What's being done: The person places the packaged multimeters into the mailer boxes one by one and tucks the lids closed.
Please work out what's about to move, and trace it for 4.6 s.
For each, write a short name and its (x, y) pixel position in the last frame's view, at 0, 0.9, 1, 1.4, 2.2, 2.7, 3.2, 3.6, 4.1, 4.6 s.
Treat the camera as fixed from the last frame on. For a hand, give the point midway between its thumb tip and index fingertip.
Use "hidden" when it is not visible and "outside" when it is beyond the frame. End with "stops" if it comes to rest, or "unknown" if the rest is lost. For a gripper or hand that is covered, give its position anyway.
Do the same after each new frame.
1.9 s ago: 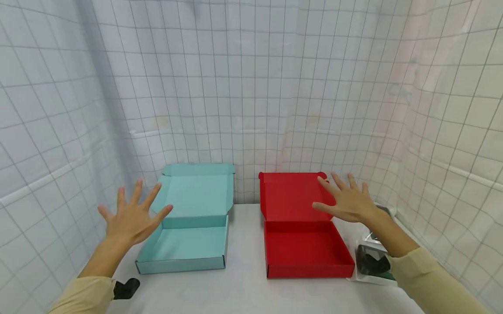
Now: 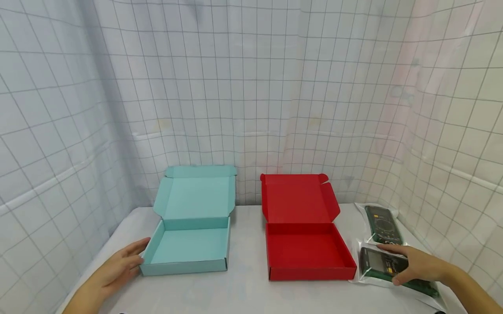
green multimeter in plastic bag: (395, 270) (400, 270) (402, 265) (399, 251) (363, 229) (338, 223) (315, 217) (298, 216) (274, 214) (251, 219)
right hand: (376, 260) (380, 263) (382, 259) (379, 246) (342, 228) (319, 222) (298, 216) (282, 214) (258, 214) (235, 217)

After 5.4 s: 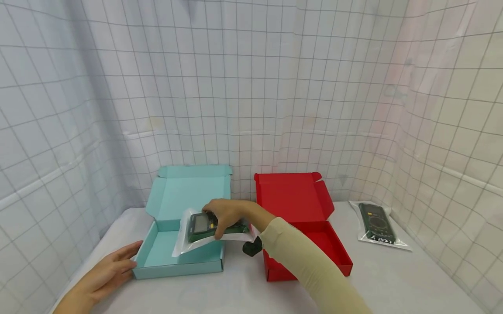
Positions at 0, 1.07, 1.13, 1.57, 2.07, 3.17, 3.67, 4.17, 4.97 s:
green multimeter in plastic bag: (217, 228) (195, 236) (194, 237) (186, 240) (184, 244) stops
right hand: (200, 225) (179, 235) (178, 236) (169, 237) (169, 241) (177, 233) (194, 214) (207, 202) (220, 188)

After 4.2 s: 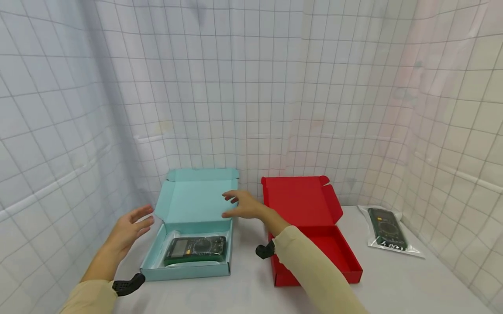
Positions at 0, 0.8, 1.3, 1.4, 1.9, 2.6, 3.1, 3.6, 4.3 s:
light blue mailer box: (194, 228) (194, 228) (194, 228) (194, 228) (193, 225) (192, 223) (190, 224) (188, 227) (185, 237)
left hand: (147, 212) (149, 207) (157, 205) (157, 205) (157, 208) (153, 212) (149, 218) (149, 225) (144, 232)
right hand: (215, 205) (227, 191) (222, 194) (221, 194) (220, 199) (219, 203) (218, 207) (218, 211) (218, 219)

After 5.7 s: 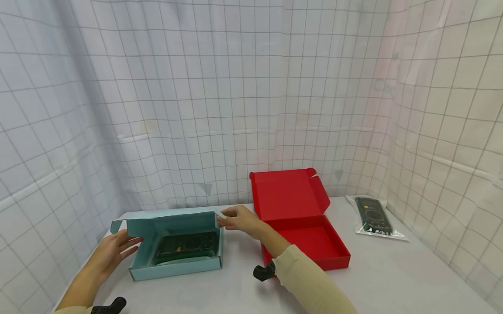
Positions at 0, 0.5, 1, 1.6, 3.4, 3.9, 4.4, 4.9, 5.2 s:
light blue mailer box: (176, 243) (176, 246) (176, 247) (177, 247) (180, 254) stops
left hand: (128, 229) (124, 229) (122, 228) (126, 236) (127, 263) (121, 281) unknown
right hand: (210, 216) (211, 219) (211, 219) (210, 225) (203, 245) stops

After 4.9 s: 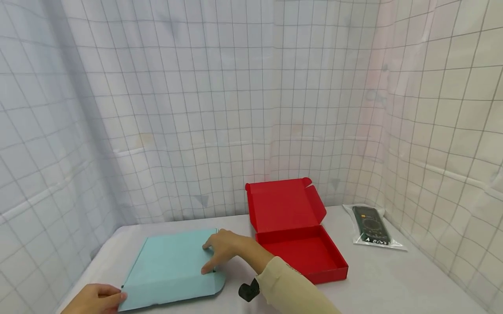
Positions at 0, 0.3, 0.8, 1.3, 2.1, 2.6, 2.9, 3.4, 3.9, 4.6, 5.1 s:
right hand: (195, 259) (195, 260) (198, 257) (206, 253) (211, 278) (207, 281) stops

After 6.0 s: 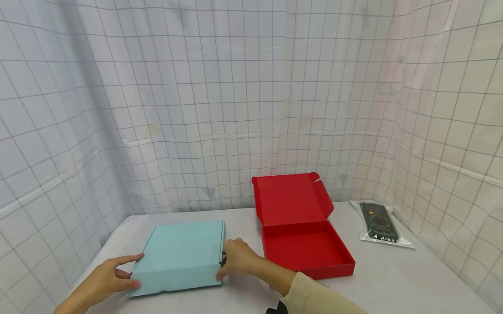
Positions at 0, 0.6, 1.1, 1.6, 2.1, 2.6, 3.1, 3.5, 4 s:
left hand: (134, 266) (133, 267) (130, 274) (131, 274) (131, 277) (129, 274) (129, 272) (134, 245) (153, 221)
right hand: (212, 271) (212, 269) (212, 269) (211, 267) (213, 268) (212, 261) (213, 259) (217, 247) (230, 227)

